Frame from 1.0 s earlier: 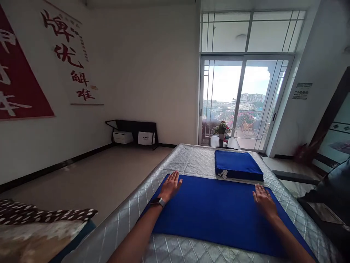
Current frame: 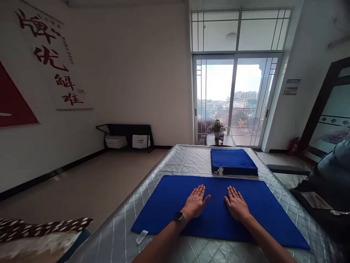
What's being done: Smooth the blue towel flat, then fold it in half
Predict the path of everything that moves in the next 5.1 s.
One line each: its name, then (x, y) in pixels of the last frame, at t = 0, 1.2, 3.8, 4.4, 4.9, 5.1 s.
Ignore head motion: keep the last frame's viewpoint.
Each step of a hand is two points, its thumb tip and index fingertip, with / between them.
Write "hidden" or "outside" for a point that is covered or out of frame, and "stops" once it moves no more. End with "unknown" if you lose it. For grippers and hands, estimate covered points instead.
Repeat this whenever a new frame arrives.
left hand: (209, 197)/(205, 188) (166, 196)/(163, 187) (151, 213)/(151, 203) (217, 204)/(216, 192) stops
right hand: (225, 198)/(228, 189) (264, 208)/(263, 196) (281, 229)/(279, 216) (214, 201)/(217, 191) (213, 202)/(215, 192) (213, 203)/(214, 193)

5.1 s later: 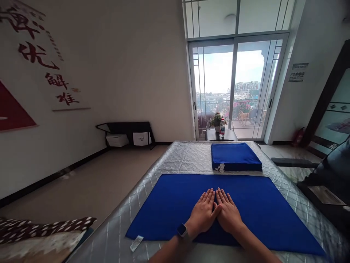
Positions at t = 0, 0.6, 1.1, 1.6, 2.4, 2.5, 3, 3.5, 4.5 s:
left hand: (219, 207)/(216, 193) (216, 208)/(213, 194) (167, 207)/(166, 193) (161, 208)/(160, 193) (218, 185)/(215, 177) (218, 183)/(215, 176) (217, 184)/(214, 177) (191, 182)/(188, 175) (171, 180)/(167, 174)
right hand: (214, 204)/(215, 192) (218, 206)/(221, 193) (267, 210)/(265, 199) (276, 213)/(271, 203) (217, 186)/(216, 177) (216, 184)/(216, 176) (214, 185)/(215, 176) (248, 184)/(250, 177) (261, 185)/(264, 178)

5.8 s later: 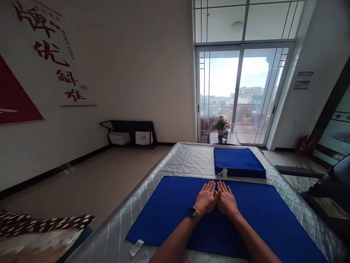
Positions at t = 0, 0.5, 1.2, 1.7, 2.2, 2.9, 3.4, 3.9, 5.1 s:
left hand: (219, 192)/(216, 184) (220, 193)/(216, 185) (220, 192)/(216, 184) (188, 185)/(185, 178) (175, 183)/(170, 176) (207, 191)/(205, 181) (220, 199)/(217, 189) (182, 196)/(181, 186) (166, 194)/(163, 185)
right hand: (217, 193)/(217, 183) (217, 193)/(218, 184) (217, 193)/(218, 184) (257, 193)/(258, 186) (270, 195)/(271, 187) (230, 194)/(231, 185) (217, 199)/(217, 189) (257, 205)/(258, 196) (273, 209)/(274, 198)

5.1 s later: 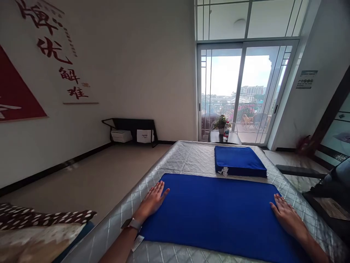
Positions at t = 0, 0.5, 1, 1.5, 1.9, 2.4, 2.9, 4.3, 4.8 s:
left hand: (167, 191)/(164, 182) (167, 190)/(165, 182) (205, 203)/(204, 189) (221, 214)/(219, 198) (197, 211)/(196, 196) (152, 215)/(159, 205) (172, 210)/(170, 194) (147, 226)/(153, 210) (152, 223)/(149, 205)
right hand: (274, 208)/(274, 197) (274, 207)/(274, 197) (232, 205)/(233, 193) (216, 213)/(216, 198) (238, 213)/(241, 200) (292, 230)/(290, 214) (267, 224)/(266, 208) (298, 243)/(295, 223) unknown

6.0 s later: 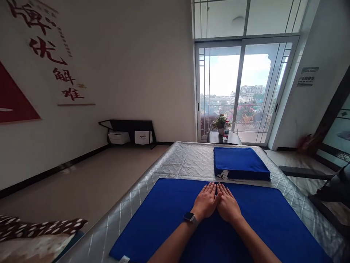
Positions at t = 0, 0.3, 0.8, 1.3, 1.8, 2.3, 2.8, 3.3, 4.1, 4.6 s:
left hand: (220, 197)/(217, 187) (220, 197)/(217, 188) (172, 188)/(167, 181) (168, 189)/(162, 180) (168, 188)/(162, 180) (188, 186)/(185, 178) (221, 198)/(219, 187) (185, 192)/(185, 183) (167, 188)/(163, 181) (168, 187)/(162, 181)
right hand: (216, 200)/(216, 188) (216, 199)/(216, 188) (269, 201)/(269, 192) (274, 201)/(276, 192) (275, 201)/(276, 191) (254, 197)/(251, 187) (216, 201)/(215, 187) (257, 199)/(255, 190) (272, 202)/(272, 190) unknown

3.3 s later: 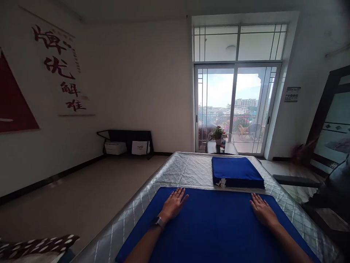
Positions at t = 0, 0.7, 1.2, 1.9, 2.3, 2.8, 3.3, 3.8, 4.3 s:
left hand: (186, 198)/(186, 190) (169, 195)/(165, 189) (170, 194)/(164, 188) (194, 198)/(191, 191) (219, 214)/(216, 203) (188, 210)/(188, 199) (164, 208)/(160, 198) (163, 207)/(156, 199) (158, 208)/(151, 200)
right hand: (253, 204)/(252, 196) (267, 207)/(267, 195) unknown

